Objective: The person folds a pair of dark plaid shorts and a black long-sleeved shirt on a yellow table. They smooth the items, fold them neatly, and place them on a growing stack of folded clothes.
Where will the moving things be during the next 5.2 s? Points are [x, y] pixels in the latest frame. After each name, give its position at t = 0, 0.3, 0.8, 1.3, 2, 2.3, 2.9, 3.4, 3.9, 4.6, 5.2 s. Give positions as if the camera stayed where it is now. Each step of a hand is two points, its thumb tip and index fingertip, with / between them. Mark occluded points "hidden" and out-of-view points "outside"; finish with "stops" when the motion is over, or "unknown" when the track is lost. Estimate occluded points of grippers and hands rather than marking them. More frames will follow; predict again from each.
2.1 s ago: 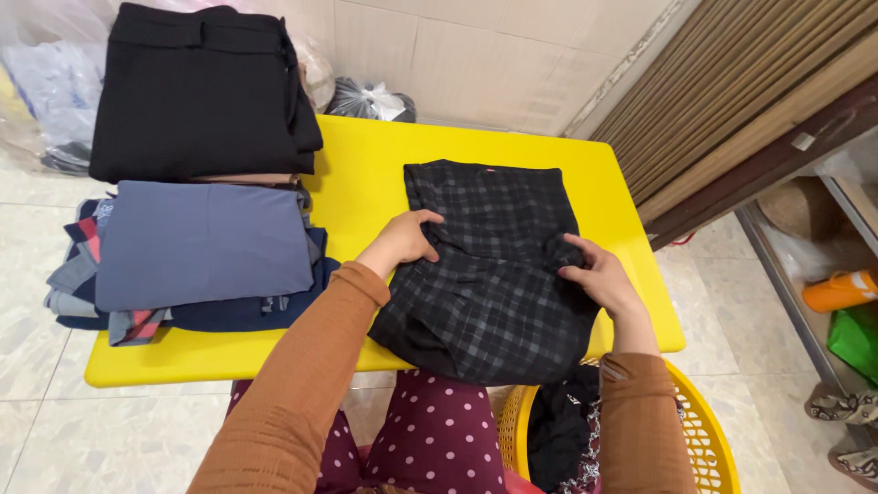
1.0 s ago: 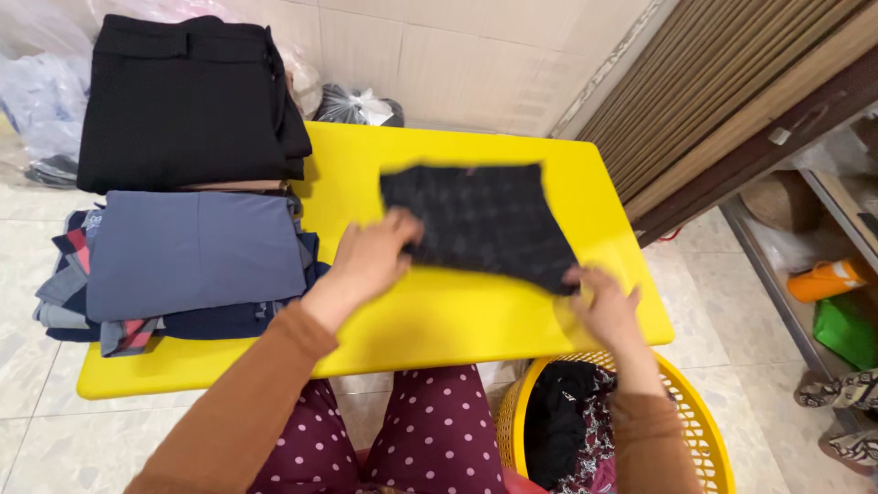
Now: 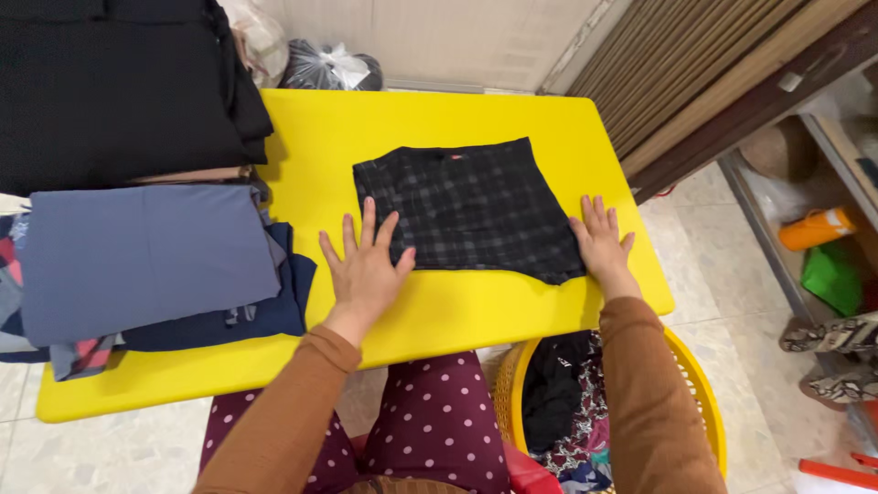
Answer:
dark plaid shorts: [469, 210] [462, 212] [430, 237] [415, 236] [412, 244] [412, 244] [412, 244] [412, 244] [441, 255] [436, 255] [438, 246]
left hand: [409, 253]/[392, 214] [392, 205]/[386, 148] [449, 326]/[434, 317] [393, 269]/[386, 264] [427, 282]/[412, 233] [416, 307]/[411, 260] [391, 334]/[363, 283] [395, 358]/[387, 303] [481, 292]/[471, 268] [386, 210]/[392, 187] [502, 332]/[510, 296]
right hand: [568, 224]/[585, 197] [543, 313]/[542, 290] [507, 250]/[513, 215] [489, 291]/[497, 265] [475, 232]/[479, 210] [455, 260]/[467, 231] [422, 264]/[429, 224] [501, 277]/[528, 246] [494, 288]/[498, 279] [510, 305]/[519, 304] [523, 299]/[519, 305]

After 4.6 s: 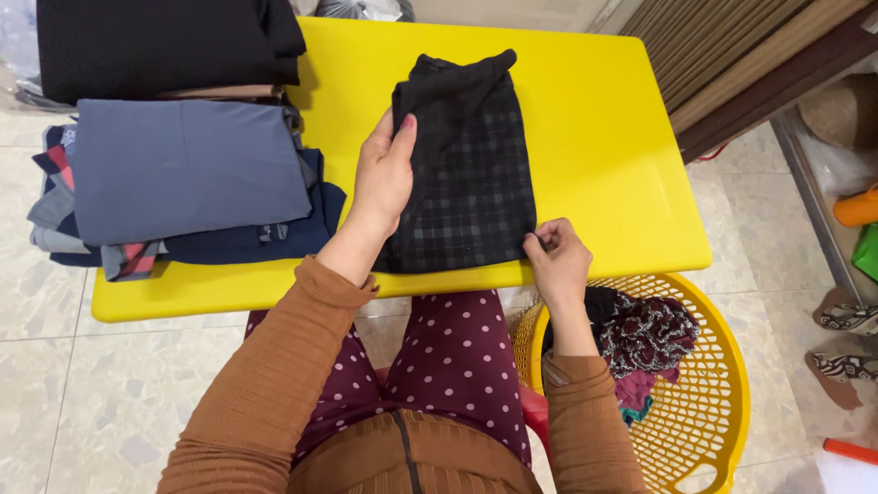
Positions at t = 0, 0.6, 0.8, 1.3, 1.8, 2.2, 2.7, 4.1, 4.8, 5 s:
dark plaid shorts: [460, 172] [461, 170] [463, 173] [477, 179] [462, 204] [455, 226] [469, 204] [426, 173] [434, 193] [452, 225]
left hand: [411, 121]/[417, 99] [520, 259]/[531, 223] [477, 277]/[488, 236] [411, 302]/[405, 243] [384, 302]/[401, 280] [369, 315]/[384, 297] [377, 163]/[362, 149] [440, 197]/[430, 148] [416, 288]/[413, 224] [404, 312]/[411, 258]
right hand: [528, 237]/[539, 237] [543, 232]/[538, 238] [543, 234]/[543, 234] [561, 232]/[561, 233] [536, 273]/[539, 238] [542, 307]/[538, 279] [561, 212]/[564, 200] [442, 178]/[447, 127] [467, 249]/[473, 190] [488, 308]/[488, 249]

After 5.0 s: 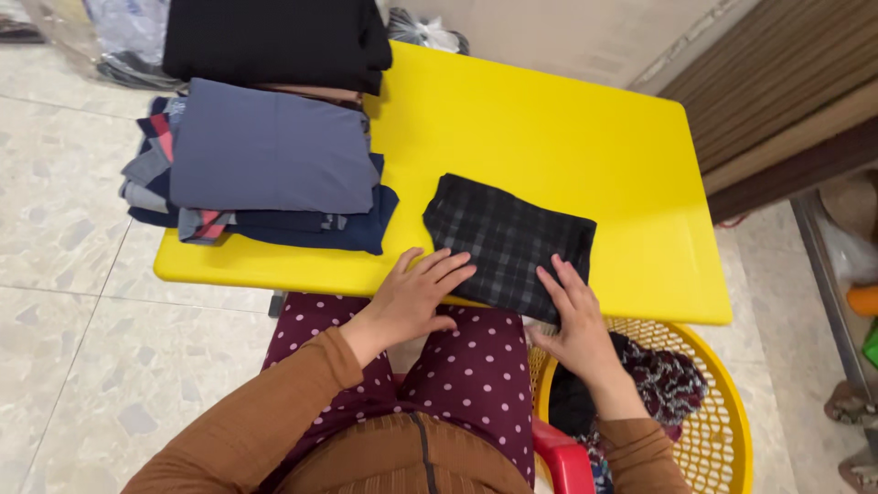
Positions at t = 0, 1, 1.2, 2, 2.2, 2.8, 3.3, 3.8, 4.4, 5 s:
dark plaid shorts: [510, 244] [519, 213] [519, 213] [503, 216] [506, 218] [527, 213] [501, 215] [502, 217] [500, 217] [495, 215]
left hand: [453, 319]/[468, 270] [511, 204]/[499, 154] [509, 233]/[507, 190] [548, 225]/[529, 220] [540, 212]/[530, 214] [501, 217]/[492, 200] [494, 276]/[477, 220] [492, 236]/[481, 215] [460, 235]/[468, 213] [501, 196]/[494, 157]
right hand: [532, 329]/[542, 272] [559, 191]/[580, 150] [512, 223]/[525, 179] [561, 248]/[560, 217] [555, 247]/[547, 217] [574, 248]/[603, 211] [539, 286]/[563, 237] [529, 272]/[548, 223] [514, 285]/[533, 225] [500, 209]/[518, 169]

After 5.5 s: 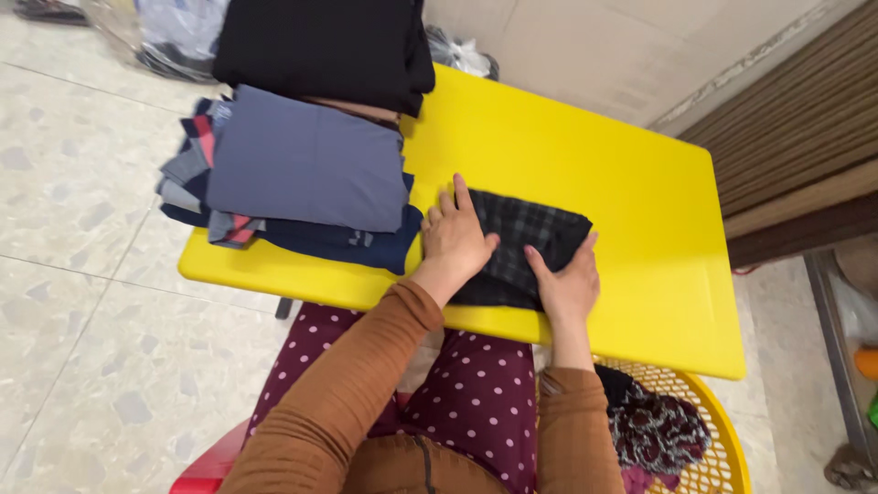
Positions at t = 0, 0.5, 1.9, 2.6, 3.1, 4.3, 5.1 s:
dark plaid shorts: [510, 247] [517, 274] outside [346, 41] stops
black long-sleeved shirt: [617, 387] [617, 387] [617, 387] [617, 387] [617, 387] [617, 387] [636, 422]
left hand: [495, 241]/[455, 179] [497, 243]/[487, 213] outside [348, 4]/outside [485, 239]/[485, 184] [646, 327]/[649, 273] [646, 323]/[643, 272]
right hand: [526, 252]/[598, 235] [552, 265]/[572, 254] outside [356, 31]/outside [458, 196]/[470, 165] [575, 429]/[608, 433] [656, 464]/[656, 465]

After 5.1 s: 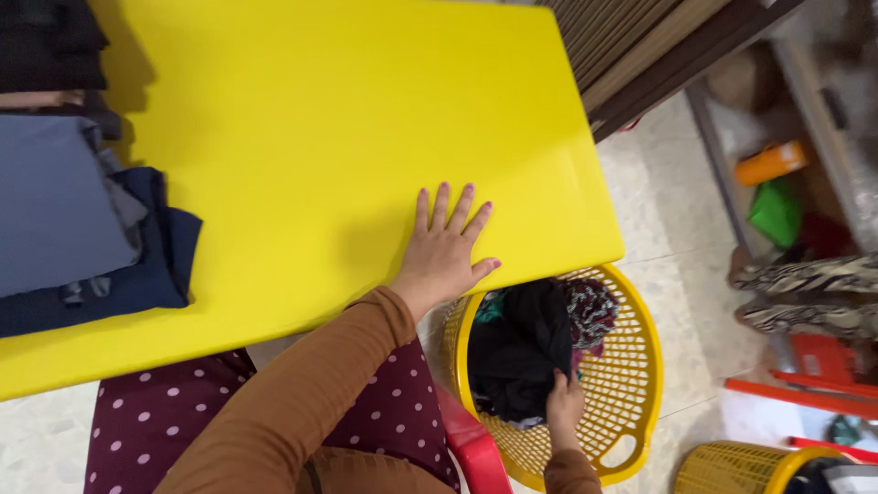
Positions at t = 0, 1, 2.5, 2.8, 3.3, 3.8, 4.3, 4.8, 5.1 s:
black long-sleeved shirt: [521, 350] [294, 132] [415, 179] [408, 187] [389, 175] [398, 187] [363, 147] [380, 160] [373, 167]
left hand: [498, 263]/[487, 205] [375, 323]/[350, 256] [302, 260]/[312, 243] [205, 184]/[232, 174] [334, 224]/[342, 180] [286, 203]/[320, 185] [245, 187]/[229, 139] [330, 204]/[314, 148] [320, 199]/[316, 154]
right hand: [560, 365]/[562, 363] [374, 227]/[374, 179] [523, 188]/[522, 175] [558, 201]/[567, 179] [519, 187]/[520, 167] [478, 162]/[467, 138] [561, 198]/[587, 179] [509, 181]/[559, 163] [515, 196]/[529, 164]

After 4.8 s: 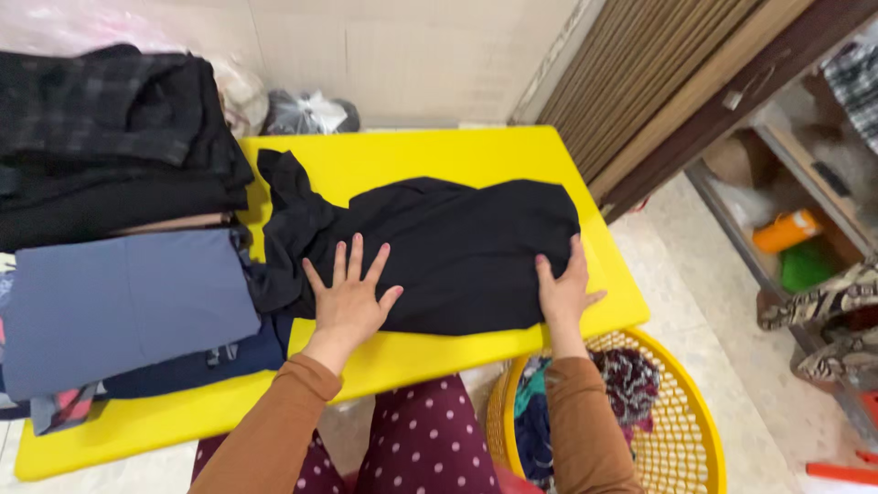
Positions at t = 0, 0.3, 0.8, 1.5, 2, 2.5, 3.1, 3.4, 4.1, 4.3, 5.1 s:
black long-sleeved shirt: [432, 254] [432, 257] [410, 257] [437, 185] [416, 231] [410, 264] [448, 247] [462, 195] [402, 233] [402, 233] [413, 222]
left hand: [396, 291]/[383, 248] [387, 288]/[383, 253] [371, 258]/[349, 206] [288, 116]/[290, 101] [406, 290]/[393, 231] [367, 343]/[377, 303] [313, 276]/[324, 245] [314, 97]/[320, 70] [397, 295]/[389, 248] [393, 296]/[386, 249] [382, 254]/[384, 235]
right hand: [540, 261]/[581, 242] [549, 271]/[556, 244] [479, 302]/[516, 257] [630, 176]/[629, 164] [558, 277]/[592, 247] [559, 294]/[566, 287] [653, 223]/[664, 217] [653, 147]/[667, 129] [517, 307]/[526, 271] [513, 314]/[522, 277] [540, 283]/[538, 282]

